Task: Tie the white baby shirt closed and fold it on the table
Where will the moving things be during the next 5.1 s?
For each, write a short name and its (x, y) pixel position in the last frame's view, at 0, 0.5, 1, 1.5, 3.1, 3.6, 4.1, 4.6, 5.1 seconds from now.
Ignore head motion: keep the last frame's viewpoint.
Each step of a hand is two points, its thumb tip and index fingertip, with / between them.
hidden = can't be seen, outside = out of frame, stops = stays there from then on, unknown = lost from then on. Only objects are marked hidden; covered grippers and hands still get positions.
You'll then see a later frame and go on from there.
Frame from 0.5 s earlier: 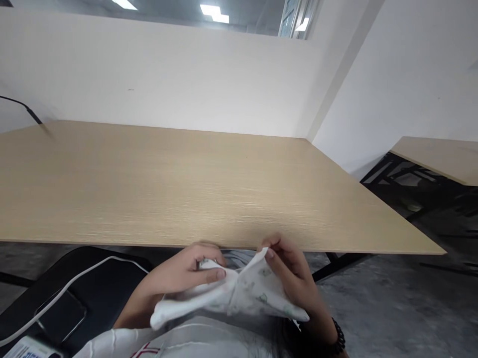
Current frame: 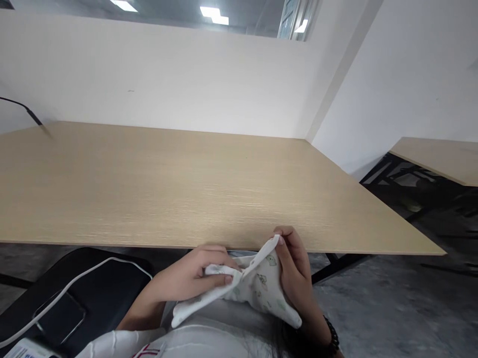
white patterned baby shirt: (240, 285) (238, 286) (232, 289) (227, 293) (242, 315) (250, 294) (232, 273) (235, 206) (226, 215)
left hand: (234, 279)/(240, 278) (207, 242)/(202, 256) (229, 260)/(222, 257) (233, 268)/(208, 263) (222, 349)/(257, 305) (226, 246)/(242, 244) (184, 252)/(175, 257) (208, 163)/(192, 166) (206, 183)/(191, 176)
right hand: (278, 238)/(274, 243) (288, 234)/(284, 237) (241, 262)/(240, 263) (242, 276)/(238, 278) (246, 275)/(248, 282) (299, 250)/(273, 247) unknown

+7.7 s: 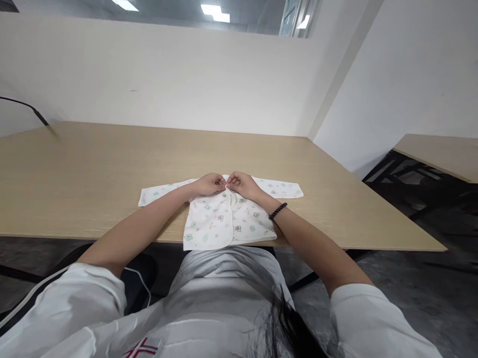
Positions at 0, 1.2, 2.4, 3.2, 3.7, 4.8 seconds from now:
white patterned baby shirt: (229, 214) (228, 210) (228, 208) (228, 207) (228, 199) (229, 199)
left hand: (229, 190)/(225, 191) (223, 186)/(220, 186) (228, 199)/(223, 199) (227, 198)/(219, 197) (226, 212)/(229, 211) (228, 209)/(228, 214)
right hand: (228, 188)/(229, 185) (226, 197)/(238, 195) (233, 197)/(234, 198) (232, 194)/(239, 193) (235, 200)/(238, 205) (239, 210)/(238, 212)

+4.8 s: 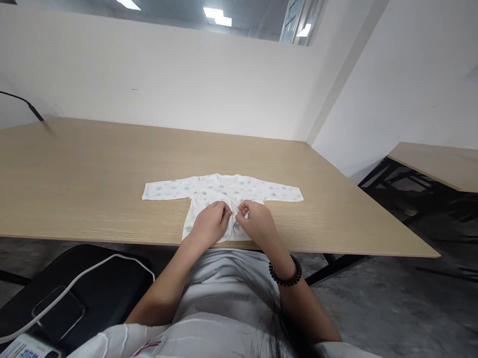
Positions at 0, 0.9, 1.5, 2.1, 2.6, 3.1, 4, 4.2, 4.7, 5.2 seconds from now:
white patterned baby shirt: (229, 202) (230, 202) (230, 202) (228, 208) (229, 209) (225, 215) (231, 181) (237, 132) (235, 202) (235, 201)
left hand: (229, 212)/(229, 217) (229, 211)/(230, 219) (230, 212)/(230, 219) (229, 232)/(229, 211) (231, 230)/(229, 207) (190, 197)/(190, 184) (143, 136)/(143, 137) (120, 131)/(117, 126) (152, 194)/(146, 200) unknown
right hand: (240, 214)/(239, 215) (232, 216)/(233, 217) (237, 213)/(235, 216) (246, 251)/(241, 227) (257, 237)/(255, 242) (293, 193)/(289, 188) unknown

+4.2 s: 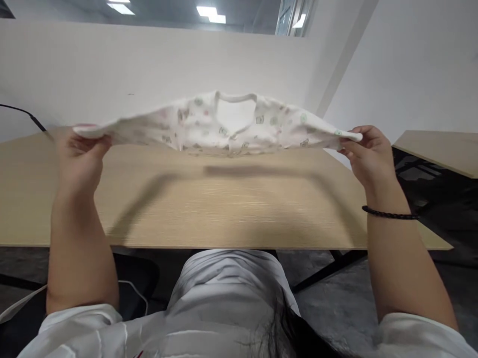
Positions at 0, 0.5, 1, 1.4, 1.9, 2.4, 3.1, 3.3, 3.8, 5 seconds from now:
white patterned baby shirt: (232, 131) (235, 202) (234, 202) (232, 201) (233, 201) (227, 202) (235, 199) (233, 200) (232, 202) (231, 211)
left hand: (114, 138)/(112, 133) (152, 198)/(147, 204) unknown
right hand: (338, 144)/(346, 140) (319, 207)/(326, 214) (302, 184)/(311, 173) (296, 194)/(299, 180) (246, 220)/(246, 224) (245, 208)/(244, 212) (247, 221)/(241, 213) (251, 214)/(249, 212) (248, 217)/(247, 209) (274, 213)/(272, 215)

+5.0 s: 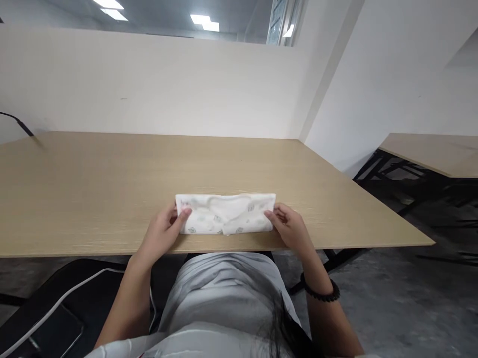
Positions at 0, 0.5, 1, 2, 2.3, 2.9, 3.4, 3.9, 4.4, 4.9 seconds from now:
white patterned baby shirt: (226, 214) (225, 211) (226, 209) (224, 219) (225, 219) (224, 219) (227, 217) (227, 218) (229, 229) (228, 226)
left hand: (188, 213)/(188, 211) (195, 213)/(197, 207) (220, 229)/(210, 203) (194, 210)/(186, 195) (195, 212)/(196, 194) (189, 208)/(180, 189) (211, 226)/(203, 208) (195, 211)/(194, 204) (196, 219)/(192, 205) (194, 208)/(191, 202)
right hand: (267, 215)/(265, 216) (260, 213)/(256, 207) (248, 216)/(251, 198) (241, 232)/(238, 213) (241, 233)/(238, 214) (243, 233)/(240, 214) (243, 227)/(243, 211) (261, 216)/(262, 207) (264, 223)/(261, 208) (265, 222)/(260, 210)

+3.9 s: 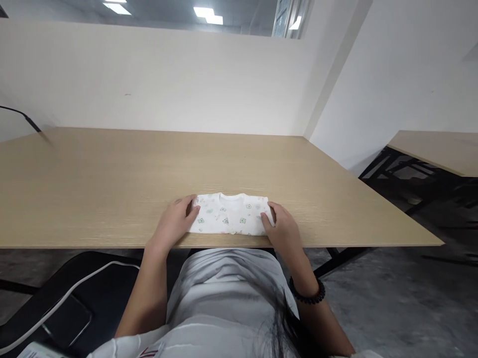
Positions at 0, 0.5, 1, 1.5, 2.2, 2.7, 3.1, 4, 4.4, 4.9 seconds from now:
white patterned baby shirt: (230, 214) (232, 225) (231, 222) (230, 221) (230, 217) (234, 216) (234, 225) (236, 332) (236, 331) (234, 290)
left hand: (198, 207)/(197, 200) (199, 215)/(195, 201) (197, 204)/(194, 198) (198, 205)/(198, 206) (233, 227)/(226, 208) (206, 225)/(198, 203) (194, 246)/(210, 236) (225, 319)/(238, 314) (226, 303)/(224, 306) (209, 252)/(197, 263)
right hand: (265, 212)/(265, 203) (267, 219)/(264, 204) (268, 219)/(263, 207) (267, 218)/(265, 205) (242, 215)/(245, 199) (270, 213)/(273, 199) (271, 246)/(261, 228) (254, 319)/(230, 308) (248, 306)/(242, 307) (291, 265)/(287, 268)

